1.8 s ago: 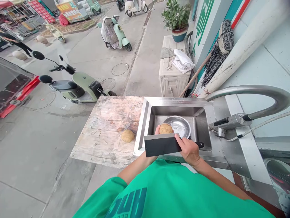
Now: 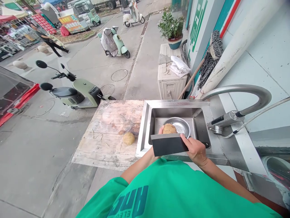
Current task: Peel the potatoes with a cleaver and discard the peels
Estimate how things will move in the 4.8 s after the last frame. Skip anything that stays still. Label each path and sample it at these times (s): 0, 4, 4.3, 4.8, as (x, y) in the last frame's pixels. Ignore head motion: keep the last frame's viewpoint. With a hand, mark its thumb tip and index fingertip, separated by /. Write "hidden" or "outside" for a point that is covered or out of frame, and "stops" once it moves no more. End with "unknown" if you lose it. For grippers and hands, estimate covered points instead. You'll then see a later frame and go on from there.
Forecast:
black cleaver: (170, 145) (172, 142) (173, 135) (169, 138)
left hand: (164, 127)/(172, 130) (172, 136)/(172, 130) (169, 130)/(173, 131) unknown
right hand: (188, 142)/(181, 134) (193, 142)/(185, 133) (195, 139)/(187, 131) (192, 140)/(183, 132)

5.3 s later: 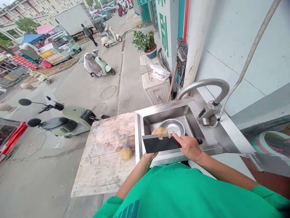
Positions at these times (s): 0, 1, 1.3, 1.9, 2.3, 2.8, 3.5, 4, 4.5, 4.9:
black cleaver: (162, 143) (161, 146) (163, 144) (163, 143) (164, 143) (163, 144) (173, 126) (187, 126) (180, 124) (174, 129)
yellow-brown potato: (161, 131) (162, 135) (163, 135) (164, 135) (162, 136) (162, 134) (155, 141) (167, 136) (164, 135) (164, 135)
left hand: (160, 139)/(158, 130) (163, 142)/(161, 135) (164, 141)/(163, 136) (165, 140)/(164, 136) (164, 140)/(162, 137) (160, 137)/(161, 136) (152, 135)/(154, 137) (168, 132)/(165, 133) (158, 132)/(154, 130) (131, 147)/(123, 149)
right hand: (184, 140)/(173, 134) (182, 142)/(173, 136) (183, 143)/(174, 137) (184, 144)/(176, 138) (184, 146)/(175, 139) (183, 146)/(174, 138) (185, 135)/(184, 132) (195, 134)/(197, 134) (190, 131)/(190, 128) (185, 135)/(185, 132)

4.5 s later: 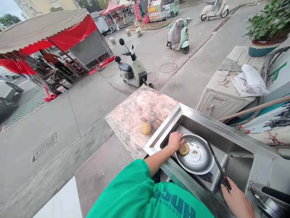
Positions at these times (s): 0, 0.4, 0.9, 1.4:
black cleaver: (217, 161) (203, 157) (211, 156) (208, 161)
yellow-brown potato: (146, 128) (148, 126) (193, 155) hidden
left hand: (184, 142)/(182, 136) (152, 128)/(146, 123) (192, 162)/(196, 151) (207, 168)/(208, 165)
right hand: (223, 183)/(224, 178) (211, 177)/(213, 174) (214, 179)/(217, 172) (211, 177)/(215, 172)

